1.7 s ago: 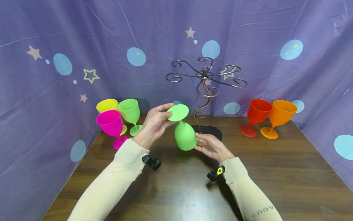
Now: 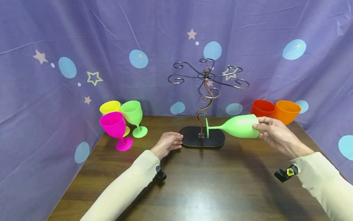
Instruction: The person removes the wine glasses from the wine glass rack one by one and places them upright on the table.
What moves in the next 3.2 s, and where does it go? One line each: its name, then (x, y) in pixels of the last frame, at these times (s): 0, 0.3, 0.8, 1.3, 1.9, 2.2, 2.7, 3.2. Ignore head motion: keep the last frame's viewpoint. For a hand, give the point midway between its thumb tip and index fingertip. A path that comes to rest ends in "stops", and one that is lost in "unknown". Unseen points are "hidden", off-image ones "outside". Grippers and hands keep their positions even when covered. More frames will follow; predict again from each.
green plastic wine glass: (237, 126) (245, 125) (256, 123) (267, 122) (275, 127) stops
right hand: (247, 124) (256, 122) (266, 119) (272, 121) (276, 123) (276, 123) (275, 124) (278, 125)

